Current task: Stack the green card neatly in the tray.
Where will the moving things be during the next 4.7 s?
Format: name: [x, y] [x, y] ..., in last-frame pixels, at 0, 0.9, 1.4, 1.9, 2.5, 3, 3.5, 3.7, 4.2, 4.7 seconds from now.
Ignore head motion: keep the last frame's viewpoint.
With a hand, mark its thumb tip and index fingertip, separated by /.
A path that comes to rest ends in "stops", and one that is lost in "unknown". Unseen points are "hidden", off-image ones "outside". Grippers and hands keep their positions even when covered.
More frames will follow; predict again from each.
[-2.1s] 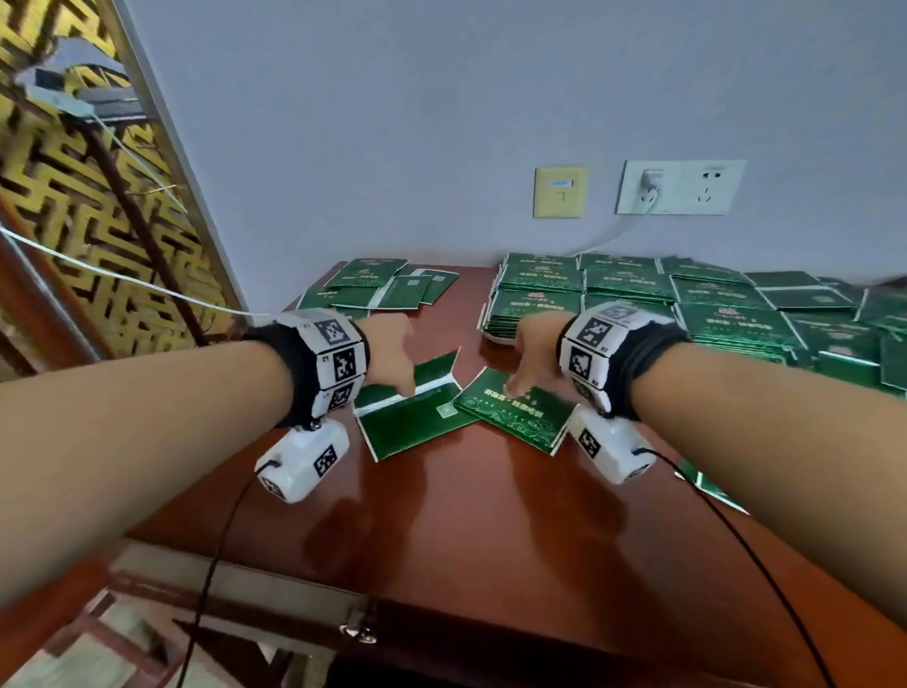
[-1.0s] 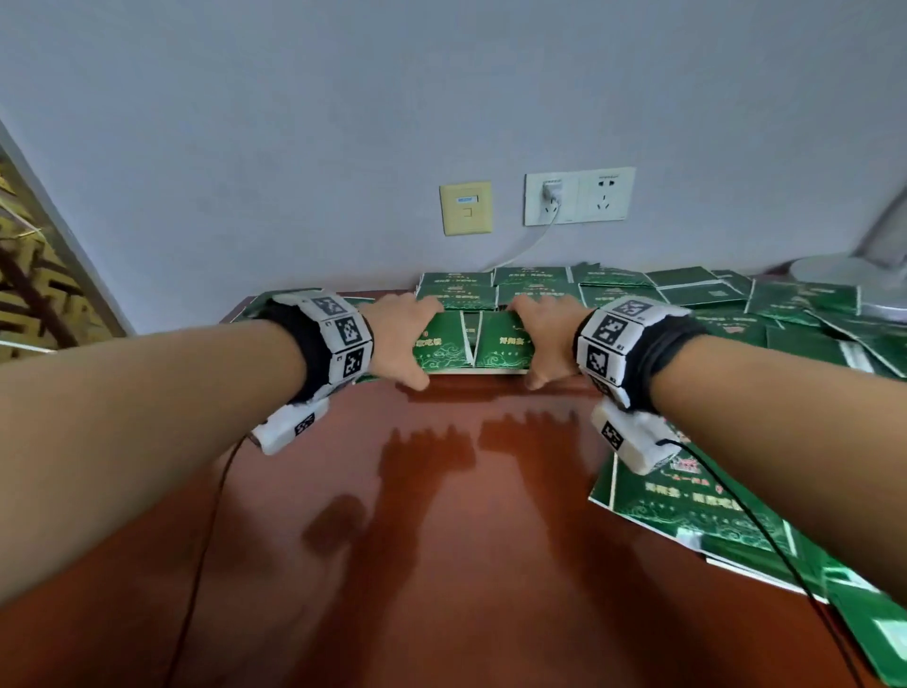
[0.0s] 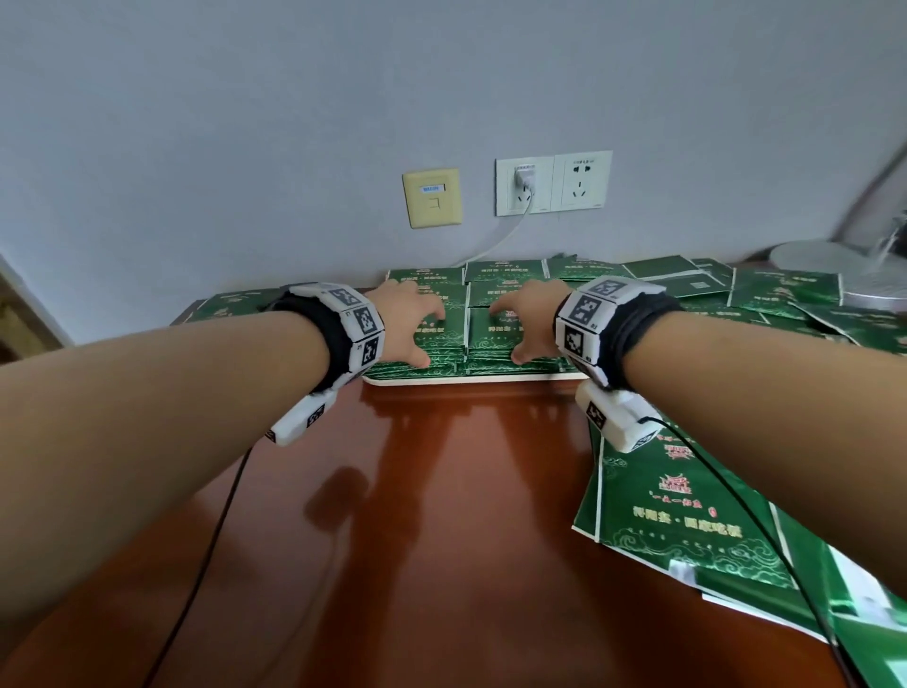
green card: [115, 393] [115, 393] [123, 381] [118, 400] [107, 496] [106, 599] [156, 556] [142, 544] [182, 517] [226, 497]
green card: [230, 343] [230, 343] [213, 344] [197, 369] [228, 447] [297, 536] [314, 510] [340, 460] [346, 472] [376, 458]
left hand: [428, 363]/[437, 315] [161, 438]/[162, 384] [196, 403]/[190, 363] [183, 440]/[191, 389] [165, 563]/[190, 480] [178, 621]/[210, 512] [196, 599]/[212, 452] [182, 557]/[173, 500] [218, 551]/[217, 443] [254, 529]/[252, 455]
right hand: [514, 356]/[496, 306] [255, 421]/[277, 368] [226, 389]/[247, 370] [213, 428]/[248, 413] [245, 550]/[274, 475] [319, 520]/[353, 507] [331, 521]/[373, 446] [358, 443]/[364, 422] [326, 526]/[371, 439] [366, 530]/[380, 415]

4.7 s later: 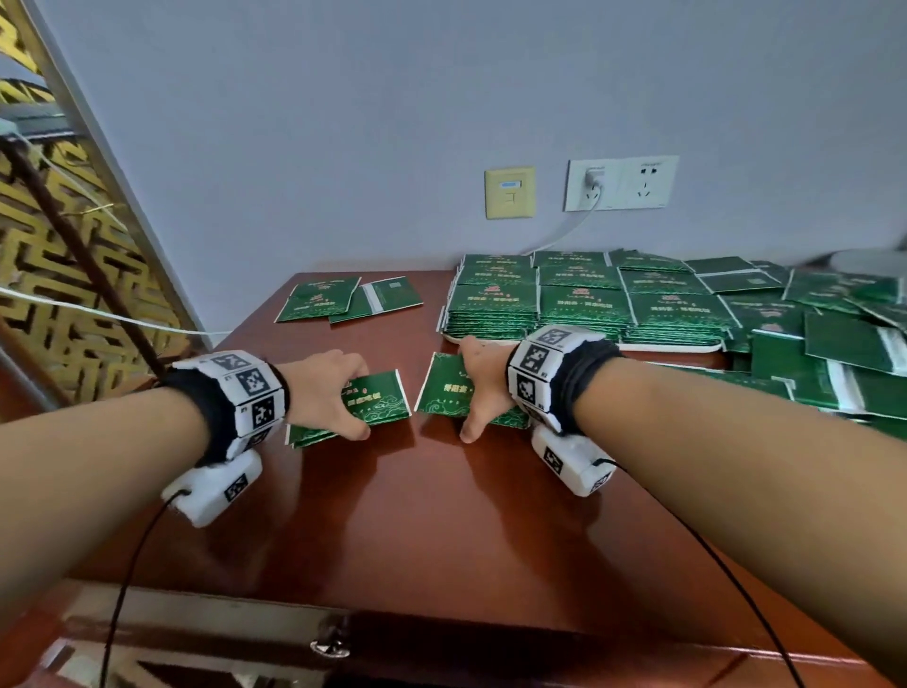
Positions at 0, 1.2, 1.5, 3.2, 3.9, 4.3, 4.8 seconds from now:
green card: [354, 404] [598, 296] [590, 296] stops
green card: [468, 390] [662, 256] [659, 264] hidden hidden hidden hidden
green card: [317, 299] hidden hidden [309, 312] [320, 392] [383, 415] [383, 414]
green card: [378, 296] hidden hidden [370, 307] [400, 381] [468, 420] [483, 413]
left hand: [372, 433]/[367, 382] [608, 317]/[609, 272] [582, 293]/[577, 255] [295, 354]/[311, 327] [294, 467]/[313, 436] [378, 450]/[407, 412] [402, 462]/[407, 358]
right hand: [459, 442]/[468, 360] [682, 282]/[662, 247] [672, 293]/[645, 253] [347, 359]/[355, 346] [394, 460]/[382, 419] [465, 432]/[492, 437] [482, 402]/[513, 379]

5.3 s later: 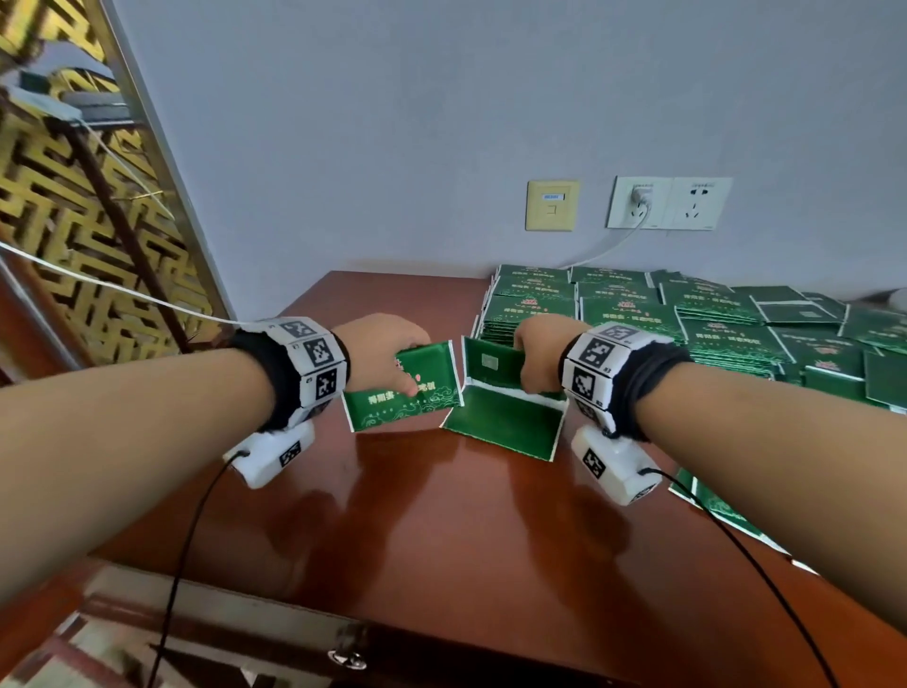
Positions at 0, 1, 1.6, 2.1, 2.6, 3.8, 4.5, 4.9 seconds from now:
green card: [404, 386] [402, 385] [538, 257] [543, 251] [538, 270] stops
green card: [509, 399] [506, 393] [611, 264] [608, 252] [617, 273] stops
green card: [770, 485] [770, 485] [770, 485] [770, 485] [770, 485] [577, 438] [525, 444] [458, 420]
green card: hidden hidden hidden hidden hidden [618, 489] [574, 474] [557, 468]
left hand: [421, 389]/[419, 367] [424, 435]/[422, 364] [541, 294]/[541, 234] [549, 279]/[555, 239] [558, 267]/[567, 247] [582, 451]/[593, 428] [553, 499]/[570, 386] [482, 440]/[494, 394]
right hand: [531, 389]/[530, 371] [492, 438]/[516, 366] [619, 303]/[615, 251] [614, 277]/[603, 236] [632, 275]/[608, 251] [641, 496]/[628, 394] [628, 498]/[603, 376] [589, 474]/[587, 395]

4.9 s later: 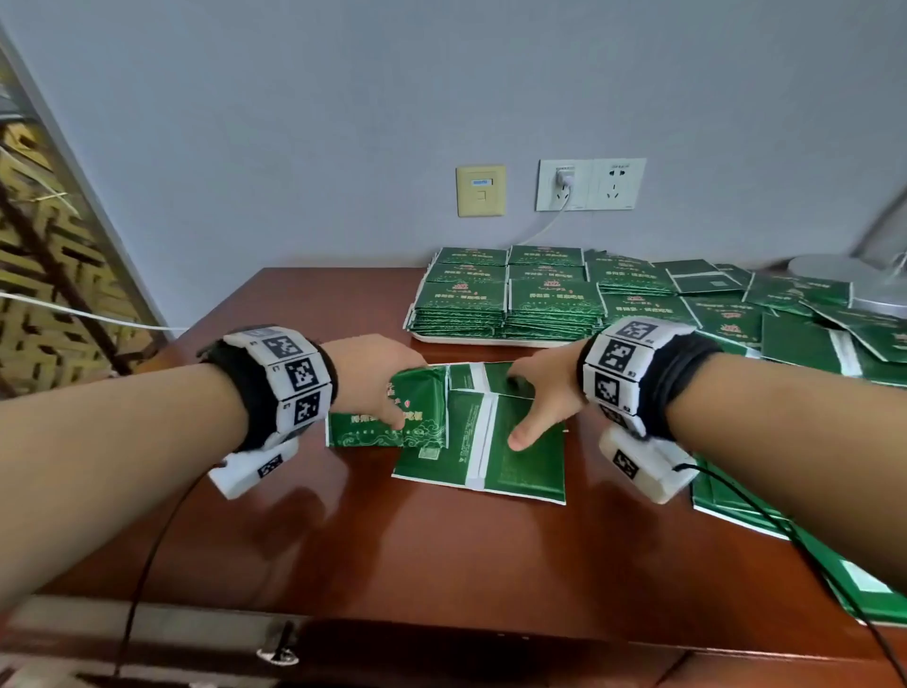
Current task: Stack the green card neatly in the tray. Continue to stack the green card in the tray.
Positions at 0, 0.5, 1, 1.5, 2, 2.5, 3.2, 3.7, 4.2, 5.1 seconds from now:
green card: [388, 409] [380, 394] [390, 399] [401, 394] [447, 324] [462, 290] stops
green card: [482, 445] [513, 431] [518, 399] [505, 389] [545, 344] [655, 281] [640, 300] [650, 302] stops
green card: [482, 377] [482, 377] [482, 377] [482, 377] [482, 377] [482, 377] [482, 377] [549, 399] [531, 432] [489, 379]
green card: hidden hidden hidden hidden hidden [723, 382] [723, 382] [707, 380] [604, 429] [588, 384]
left hand: [409, 426]/[421, 379] [405, 395]/[403, 378] [411, 398]/[415, 365] [419, 443]/[431, 361] [458, 359]/[472, 288] [473, 320]/[489, 259] [490, 322]/[508, 275] [488, 443]/[536, 382] [502, 452]/[507, 397] [476, 361]/[476, 344]
right hand: [510, 447]/[512, 373] [541, 416]/[552, 391] [473, 389]/[487, 346] [506, 411]/[516, 393] [558, 389]/[555, 329] [658, 336]/[644, 269] [636, 338]/[625, 286] [678, 404]/[711, 361] [568, 404]/[600, 404] [595, 361]/[592, 349]

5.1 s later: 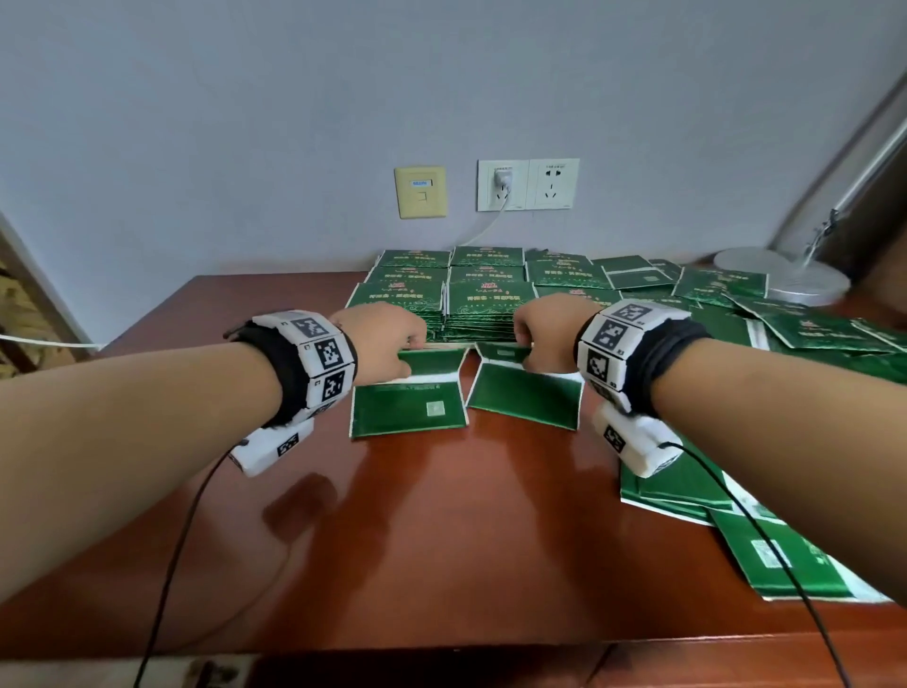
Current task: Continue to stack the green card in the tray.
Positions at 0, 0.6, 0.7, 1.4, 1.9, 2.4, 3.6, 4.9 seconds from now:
green card: [410, 390] [421, 401] [423, 400] [494, 297] stops
green card: [526, 384] [524, 388] [524, 384] [597, 297] [570, 293] [570, 301] [581, 297] [581, 297]
green card: hidden hidden hidden [720, 475] [720, 475] [720, 475] [657, 462] [435, 444]
green card: hidden hidden hidden hidden hidden hidden [652, 383] [515, 434]
left hand: [413, 367]/[414, 350] [429, 440]/[417, 363] [429, 440]/[420, 364] [491, 329]/[503, 264] [505, 312]/[517, 270] [505, 317]/[526, 283] [601, 451]/[638, 438] [403, 398]/[400, 396]
right hand: [532, 361]/[529, 349] [507, 422]/[533, 359] [510, 424]/[528, 350] [604, 344]/[599, 272] [565, 315]/[558, 268] [565, 320]/[560, 281] [634, 395]/[642, 382] [468, 404]/[438, 372]

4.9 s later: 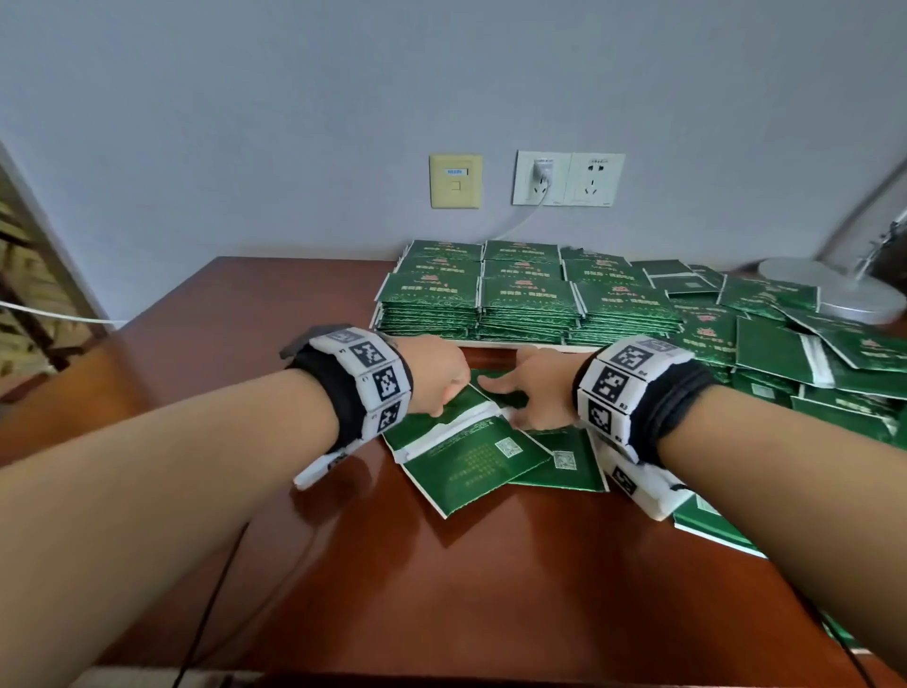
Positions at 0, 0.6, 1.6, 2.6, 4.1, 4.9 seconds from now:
green card: [465, 447] [464, 450] [417, 393] [410, 398] [442, 259] [443, 256]
green card: [553, 443] [545, 431] [525, 383] [531, 367] [520, 266] [525, 261]
left hand: [435, 396]/[433, 395] [442, 403]/[424, 385] [423, 364]/[435, 344] [428, 452]/[431, 367] [452, 259]/[470, 261] [464, 259]/[495, 246]
right hand: [504, 408]/[472, 371] [526, 417]/[499, 367] [528, 371]/[519, 346] [518, 421]/[516, 337] [503, 278]/[484, 261] [521, 259]/[503, 240]

